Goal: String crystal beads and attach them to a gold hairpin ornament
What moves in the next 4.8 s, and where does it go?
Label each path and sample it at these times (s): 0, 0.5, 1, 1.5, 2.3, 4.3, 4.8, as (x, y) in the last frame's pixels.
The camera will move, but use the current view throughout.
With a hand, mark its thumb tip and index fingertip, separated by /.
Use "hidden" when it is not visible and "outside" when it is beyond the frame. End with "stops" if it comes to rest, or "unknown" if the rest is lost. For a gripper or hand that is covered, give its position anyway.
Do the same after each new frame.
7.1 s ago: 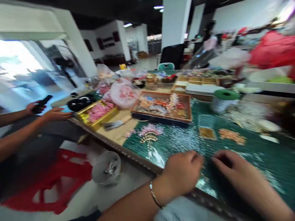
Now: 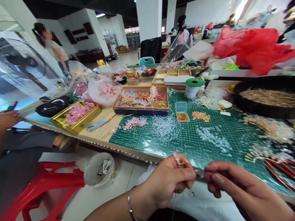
crystal bead and wire ornament: (188, 168) (193, 171) (203, 175) (200, 178) (192, 178) (188, 170) (201, 173)
left hand: (201, 177)/(191, 175) (199, 175)/(196, 177) (206, 178)/(202, 191) (203, 183)/(192, 193) (201, 185)/(197, 182) (185, 169)/(187, 171) (201, 173)/(199, 174)
right hand: (215, 176)/(205, 173) (201, 176)/(197, 178) (209, 172)/(206, 175) (201, 182)/(201, 184) (216, 181)/(214, 182) unknown

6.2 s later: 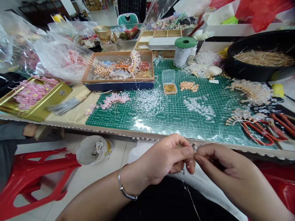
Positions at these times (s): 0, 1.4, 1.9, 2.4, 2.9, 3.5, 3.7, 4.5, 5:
crystal bead and wire ornament: (193, 152) (193, 156) (194, 159) (190, 159) (192, 162) (192, 143) (191, 143) (192, 190) (195, 193)
left hand: (197, 149)/(190, 152) (190, 159)/(189, 165) (196, 164)/(191, 169) (187, 153)/(188, 164) (184, 160)/(187, 160) (190, 159)/(189, 163) (186, 175)/(186, 176) (183, 149)/(179, 158) (181, 150)/(178, 156)
right hand: (195, 156)/(194, 165) (190, 154)/(194, 168) (191, 160)/(193, 170) (191, 157)/(196, 170) (195, 159)/(198, 167) (196, 142)/(198, 154) (195, 145)/(197, 153) (194, 186)/(201, 199) (196, 188)/(196, 193)

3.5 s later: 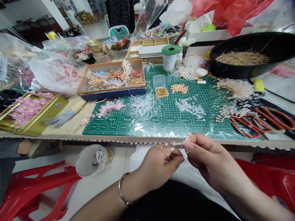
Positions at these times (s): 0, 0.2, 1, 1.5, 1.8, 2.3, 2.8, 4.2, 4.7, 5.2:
crystal bead and wire ornament: (183, 142) (182, 142) (183, 187) (184, 189) (188, 186) (203, 190) (185, 185) (186, 182) (194, 157) (195, 145)
left hand: (183, 158)/(182, 162) (180, 173)/(181, 175) (172, 149)/(169, 158) (169, 150)/(168, 156) (169, 150)/(163, 158) (189, 152)/(175, 155) (173, 168)/(185, 168) (186, 194)/(180, 179) (206, 199)/(200, 200) (179, 200)/(184, 201)
right hand: (185, 141)/(188, 153) (185, 144)/(188, 152) (185, 183)/(193, 195) (186, 185)/(189, 190) (189, 185)/(195, 194) (201, 185)/(200, 189) (186, 176)/(192, 190) (191, 182)/(192, 194) (199, 164)/(196, 163) (202, 151)/(199, 152)

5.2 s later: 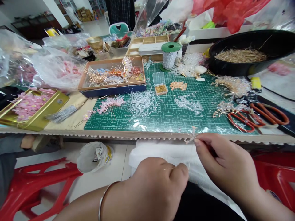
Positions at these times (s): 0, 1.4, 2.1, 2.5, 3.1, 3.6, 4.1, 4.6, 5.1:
crystal bead and wire ornament: (191, 137) (198, 148) (198, 140) (187, 148) (185, 150) (184, 152) (179, 145) (181, 142) (183, 160)
left hand: (175, 186)/(179, 187) (189, 188)/(194, 198) (177, 161)/(182, 168) (180, 171)/(179, 165) unknown
right hand: (197, 142)/(194, 143) (207, 155)/(200, 155) (206, 143)/(205, 148) (195, 155)/(191, 151) unknown

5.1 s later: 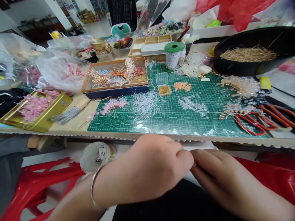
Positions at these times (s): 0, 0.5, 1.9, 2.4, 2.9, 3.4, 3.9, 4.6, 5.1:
crystal bead and wire ornament: (190, 166) (193, 188) (193, 157) (196, 164) (191, 156) (188, 148) (186, 161) (189, 152) (191, 156)
left hand: (179, 162)/(175, 169) (195, 180)/(187, 181) (201, 163)/(190, 157) (201, 170)/(190, 172) (193, 156)/(185, 156) (185, 147)/(177, 150) (187, 152)/(178, 156) (191, 154)/(187, 160) (188, 157)/(188, 165)
right hand: (190, 165)/(193, 176) (201, 187)/(196, 191) (194, 154)/(202, 167) (192, 153)/(195, 159) (192, 143)/(197, 152) (202, 158)/(193, 153) (184, 161)/(174, 148) (192, 166)/(190, 158) (196, 160)/(201, 166)

